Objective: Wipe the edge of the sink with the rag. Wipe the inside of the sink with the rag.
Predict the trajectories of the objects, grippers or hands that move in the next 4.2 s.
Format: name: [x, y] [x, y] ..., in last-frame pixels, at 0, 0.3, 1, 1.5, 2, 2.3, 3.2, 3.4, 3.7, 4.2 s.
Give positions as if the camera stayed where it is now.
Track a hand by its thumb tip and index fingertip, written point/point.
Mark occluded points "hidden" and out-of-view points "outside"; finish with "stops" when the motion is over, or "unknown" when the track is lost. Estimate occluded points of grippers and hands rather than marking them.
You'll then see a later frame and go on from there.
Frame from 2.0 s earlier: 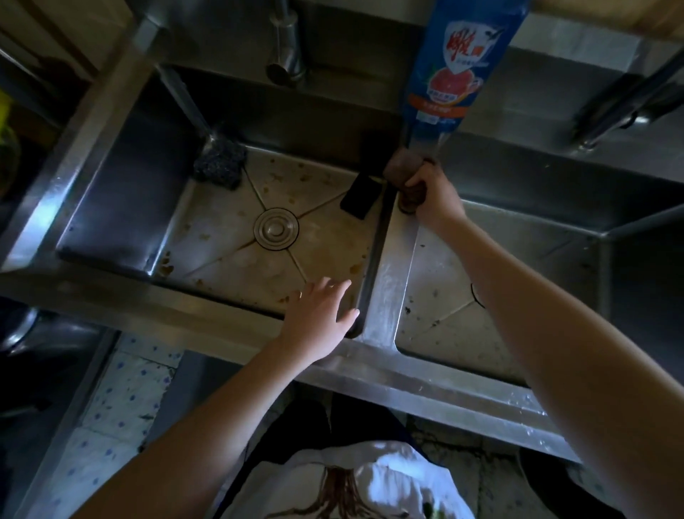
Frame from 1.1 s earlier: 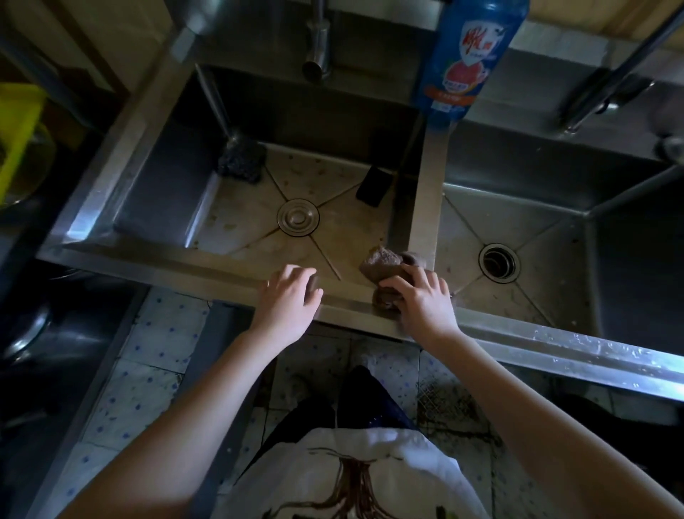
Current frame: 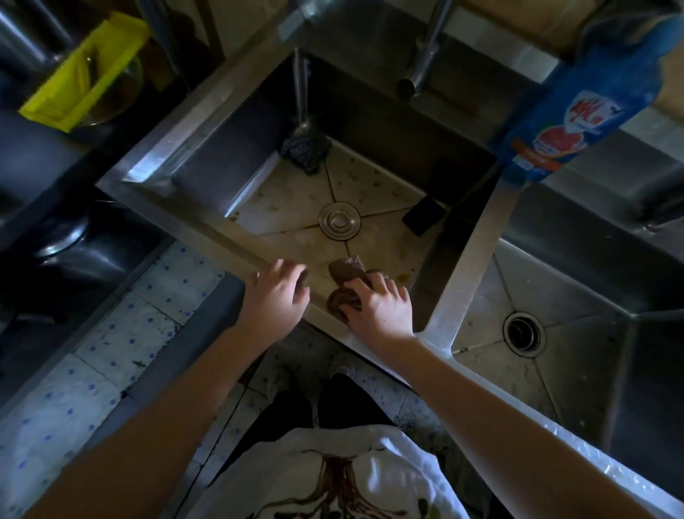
brown rag: [347, 285] [325, 274] [272, 241] [239, 225] [216, 208] [241, 206] [408, 297] [405, 314] [408, 315] [458, 222]
left hand: [304, 288]/[301, 271] [283, 282]/[282, 264] [245, 294]/[238, 272] [220, 294]/[210, 273] [202, 282]/[193, 262] [210, 272]/[203, 252] [340, 287]/[338, 262] [342, 291]/[341, 266] [337, 293]/[334, 270] [330, 295]/[329, 274]
right hand: [346, 305]/[350, 285] [325, 293]/[331, 273] [270, 255]/[274, 235] [241, 229]/[245, 214] [211, 205]/[224, 203] [236, 199]/[238, 188] [418, 301]/[406, 296] [414, 314]/[408, 313] [410, 305]/[416, 308] [457, 215]/[457, 211]

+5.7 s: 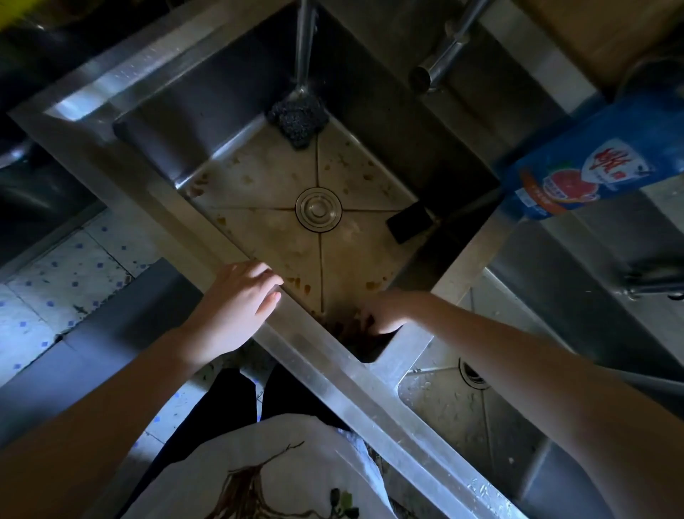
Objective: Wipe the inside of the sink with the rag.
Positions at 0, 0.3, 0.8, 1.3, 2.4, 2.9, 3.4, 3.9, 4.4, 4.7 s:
brown rag: [356, 324] [392, 284] [432, 240] [353, 325] [359, 315] [324, 314] [238, 236] [298, 289] [290, 285] [225, 224]
left hand: [274, 290]/[275, 289] [275, 293]/[274, 290] [276, 290]/[274, 289] [274, 292]/[274, 289] [304, 318]/[299, 305] [264, 272]/[271, 257] [173, 206]/[185, 206] [188, 216]/[199, 211] [205, 216]/[213, 219] [194, 211]/[200, 215]
right hand: [374, 326]/[369, 331] [388, 290]/[401, 288] [436, 239]/[438, 240] [365, 331]/[358, 327] [368, 312]/[373, 311] [325, 314]/[321, 315] [241, 245]/[240, 246] [293, 287]/[299, 300] [292, 286]/[295, 297] [225, 226]/[220, 231]

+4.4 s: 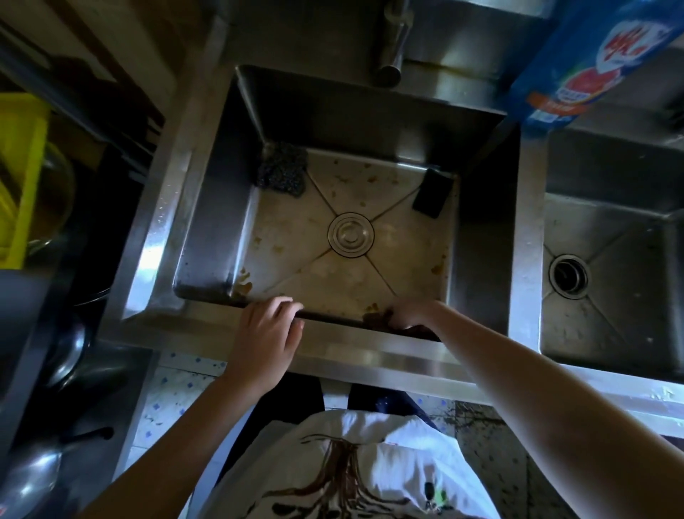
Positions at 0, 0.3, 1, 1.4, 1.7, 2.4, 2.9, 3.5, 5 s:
brown rag: [381, 319] [304, 307] [420, 325] [381, 321] [315, 311] [261, 299] [365, 317] [414, 324] [215, 275]
left hand: [299, 318]/[299, 312] [287, 320]/[288, 317] [353, 335]/[351, 330] [318, 333]/[319, 322] [259, 324]/[261, 315] [218, 322]/[222, 312] [330, 338]/[329, 327] [324, 321]/[321, 314] [151, 237]/[155, 221]
right hand: [385, 319]/[390, 326] [304, 308]/[306, 316] [425, 327]/[421, 321] [380, 323]/[387, 327] [319, 312]/[320, 317] [277, 301]/[265, 316] [379, 323]/[373, 326] [407, 324]/[424, 331] [215, 258]/[212, 258]

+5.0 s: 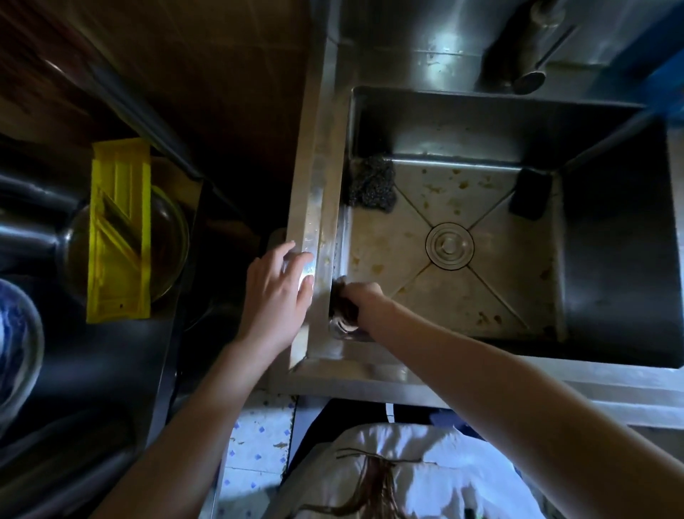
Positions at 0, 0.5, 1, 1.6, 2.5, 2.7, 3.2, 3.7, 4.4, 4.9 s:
brown rag: [343, 307] [353, 210] [346, 255] [350, 224] [347, 219] [344, 296] [351, 273] [319, 257] [342, 108] [355, 108]
left hand: [303, 281]/[303, 262] [305, 278]/[304, 255] [308, 266]/[306, 244] [307, 266]/[306, 246] [306, 289]/[305, 267] [305, 294]/[302, 271] [297, 312]/[290, 287] [292, 309]/[284, 290] [299, 262]/[289, 235] [312, 202]/[306, 175]
right hand: [340, 289]/[338, 290] [343, 210]/[342, 204] [342, 243]/[338, 244] [345, 225]/[346, 218] [346, 217]/[344, 213] [343, 290]/[343, 288] [349, 268]/[347, 261] [317, 268]/[325, 238] [336, 107]/[350, 94] [357, 95]/[371, 91]

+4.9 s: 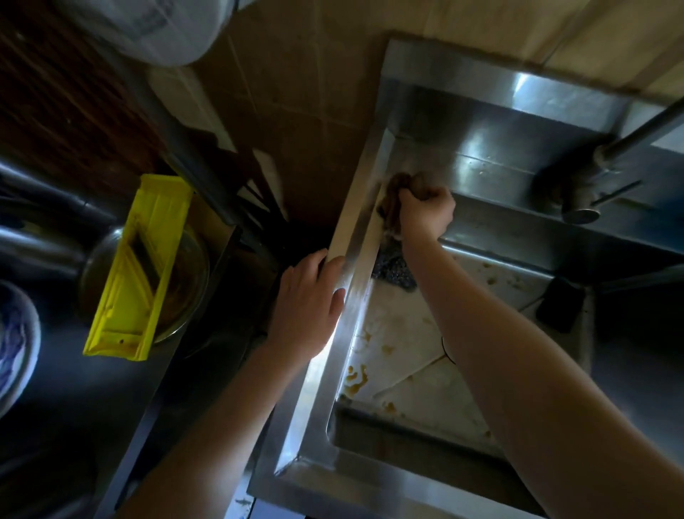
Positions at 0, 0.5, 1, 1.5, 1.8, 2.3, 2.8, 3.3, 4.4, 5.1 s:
brown rag: [399, 201] [399, 175] [422, 160] [515, 186] [463, 174] [497, 184] [417, 159] [382, 212] [358, 426] [375, 418]
left hand: [339, 291]/[337, 261] [367, 264]/[372, 236] [371, 261]/[376, 235] [371, 277]/[373, 252] [361, 284]/[364, 257] [362, 284]/[365, 257] [343, 294]/[341, 267] [331, 313]/[327, 283] [308, 398]/[300, 366] [293, 387]/[304, 350]
right hand: [404, 191]/[418, 188] [397, 186]/[406, 155] [422, 180]/[420, 156] [516, 197]/[523, 185] [462, 185]/[464, 166] [489, 193]/[502, 180] [415, 170]/[416, 147] [391, 228]/[380, 206] [369, 448]/[345, 421] [382, 442]/[363, 403]

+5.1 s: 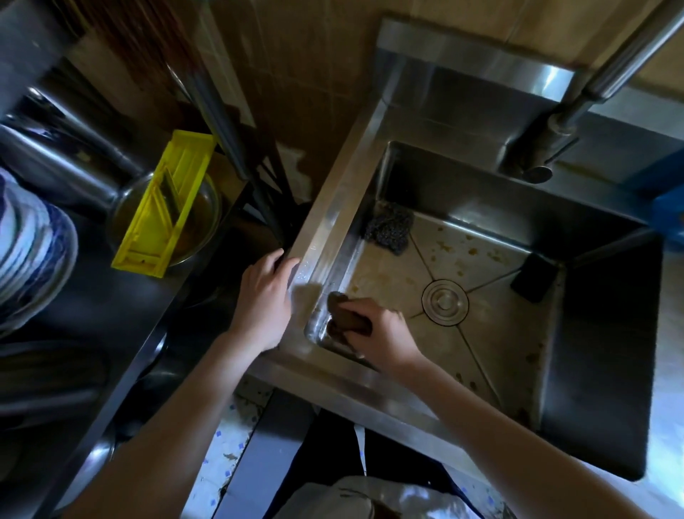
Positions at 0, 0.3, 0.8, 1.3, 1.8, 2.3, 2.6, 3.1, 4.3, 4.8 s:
brown rag: [345, 319] [304, 331] [353, 269] [395, 304] [327, 245] [405, 285] [378, 274] [343, 224] [361, 257] [360, 187]
left hand: [280, 287]/[293, 261] [267, 289]/[278, 260] [269, 293]/[278, 267] [286, 288]/[292, 262] [284, 284]/[289, 262] [292, 282]/[299, 257] [302, 281]/[310, 256] [305, 274]/[314, 250] [307, 282]/[314, 254] [308, 251]/[314, 227]
right hand: [349, 337]/[337, 308] [308, 355]/[291, 338] [362, 298]/[350, 265] [397, 316]/[392, 288] [329, 267]/[328, 231] [401, 292]/[404, 282] [378, 280]/[385, 253] [348, 238]/[346, 210] [362, 261]/[368, 233] [358, 206]/[357, 177]

